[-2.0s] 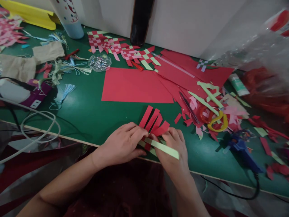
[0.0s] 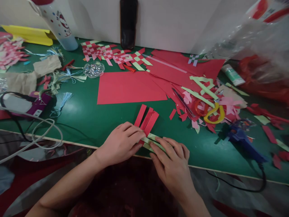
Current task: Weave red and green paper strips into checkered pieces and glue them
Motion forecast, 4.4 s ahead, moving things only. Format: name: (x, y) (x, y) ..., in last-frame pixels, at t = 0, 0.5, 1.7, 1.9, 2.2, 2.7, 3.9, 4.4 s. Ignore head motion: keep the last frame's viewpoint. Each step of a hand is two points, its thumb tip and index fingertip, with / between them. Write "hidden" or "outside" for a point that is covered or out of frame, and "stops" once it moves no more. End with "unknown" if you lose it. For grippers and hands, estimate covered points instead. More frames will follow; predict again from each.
red and green woven paper strips: (146, 133) (146, 133) (142, 134) (143, 133) (142, 133) (142, 132) (140, 142) (144, 140)
left hand: (142, 143)/(145, 137) (138, 142)/(142, 139) (139, 139)/(142, 139) (139, 137)/(140, 138) (139, 136)/(137, 139) (139, 136)/(137, 139) (138, 154)/(140, 148) (140, 151)/(139, 150)
right hand: (153, 151)/(149, 144) (158, 152)/(154, 144) (150, 142)/(147, 137) (149, 142)/(147, 136) (148, 142)/(149, 137) (148, 144)/(149, 135) (147, 161)/(144, 151) (154, 135)/(156, 129)

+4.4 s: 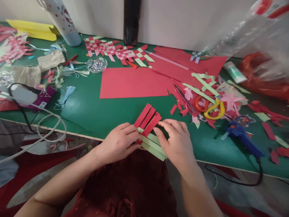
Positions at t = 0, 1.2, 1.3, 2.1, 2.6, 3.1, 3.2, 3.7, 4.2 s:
left hand: (141, 143)/(140, 142) (141, 142)/(145, 137) (140, 142)/(144, 137) (139, 142)/(142, 139) (138, 141)/(143, 136) (140, 140)/(145, 139) (139, 140)/(143, 141) stops
right hand: (156, 128)/(157, 123) (158, 153)/(147, 149) (158, 153)/(147, 149) (158, 161)/(145, 154) (155, 152)/(153, 142) (145, 155)/(142, 149) (146, 164)/(144, 152) (160, 150)/(159, 147) (159, 149)/(156, 152)

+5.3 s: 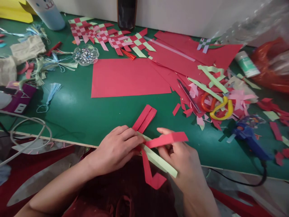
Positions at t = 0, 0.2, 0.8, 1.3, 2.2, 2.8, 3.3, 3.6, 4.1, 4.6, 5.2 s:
left hand: (138, 148)/(144, 142) (139, 148)/(144, 144) (135, 146)/(141, 145) (134, 146)/(143, 147) (133, 147)/(138, 144) (139, 143)/(141, 140) (139, 143)/(140, 143) (141, 148)/(143, 146) (140, 152)/(147, 142) (140, 153)/(144, 144) (135, 146)/(139, 131)
right hand: (159, 139)/(157, 131) (159, 137)/(156, 128) (154, 132)/(153, 125) (144, 124)/(140, 124) (166, 157)/(161, 154) (187, 169)/(184, 163) (149, 151)/(142, 143) (159, 149)/(156, 143) (158, 148)/(155, 143) (155, 146)/(152, 137) (146, 153)/(147, 142)

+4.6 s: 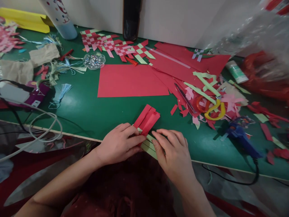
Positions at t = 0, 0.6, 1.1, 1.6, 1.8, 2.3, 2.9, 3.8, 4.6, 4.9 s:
red and green woven paper strips: (144, 133) (143, 134) (143, 135) (143, 133) (143, 132) (146, 135) (147, 135) (149, 135) (145, 140) (145, 140)
left hand: (141, 147)/(144, 139) (137, 141)/(141, 127) (133, 139)/(140, 124) (121, 144)/(126, 135) (124, 149)/(129, 138) (133, 154)/(145, 144) (132, 155)/(144, 145) (147, 150)/(146, 149) (144, 179)/(145, 170) (144, 159)/(145, 162)
right hand: (154, 141)/(152, 133) (146, 148)/(147, 138) (148, 147)/(148, 138) (145, 144)/(143, 133) (143, 144)/(143, 132) (152, 153)/(151, 147) (162, 154)/(156, 155) (165, 156)/(162, 158) (162, 161)/(159, 162) (172, 175)/(171, 180)

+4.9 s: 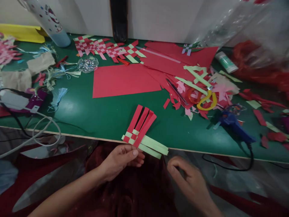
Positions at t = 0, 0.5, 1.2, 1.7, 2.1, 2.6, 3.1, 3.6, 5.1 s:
left hand: (139, 151)/(141, 154) (141, 151)/(141, 153) (136, 146)/(136, 155) (127, 165)/(129, 163) (131, 160)/(139, 143) (131, 148)/(139, 138) (133, 153)/(138, 140) (137, 150)/(139, 139) (138, 134)/(139, 137)
right hand: (167, 164)/(167, 170) (147, 160)/(146, 168) (147, 166)/(148, 172) (151, 156)/(141, 147) (145, 156)/(137, 151) (146, 151)/(153, 167) (151, 145)/(157, 159) (164, 134)/(164, 130) (154, 135)/(154, 136)

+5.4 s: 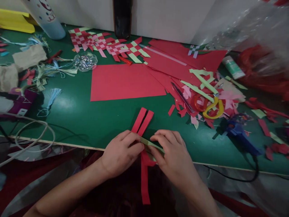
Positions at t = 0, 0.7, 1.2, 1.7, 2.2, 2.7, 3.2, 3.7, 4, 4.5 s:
red and green woven paper strips: (142, 142) (143, 140) (144, 139) stops
left hand: (140, 146)/(141, 149) (141, 146)/(143, 148) (142, 147)/(146, 137) (142, 147)/(145, 136) (141, 146)/(146, 132) (142, 147)/(144, 135) (141, 146)/(145, 133) (138, 145)/(146, 134) (144, 147)/(148, 133) (143, 148)/(148, 140)
right hand: (152, 143)/(151, 141) (157, 141)/(153, 134) (166, 134)/(160, 124) (155, 149)/(155, 140) (152, 135)/(151, 134) (156, 136)/(154, 135) (152, 153)/(146, 151) (151, 148)/(145, 144) (155, 154)/(147, 151) (154, 152)/(149, 148)

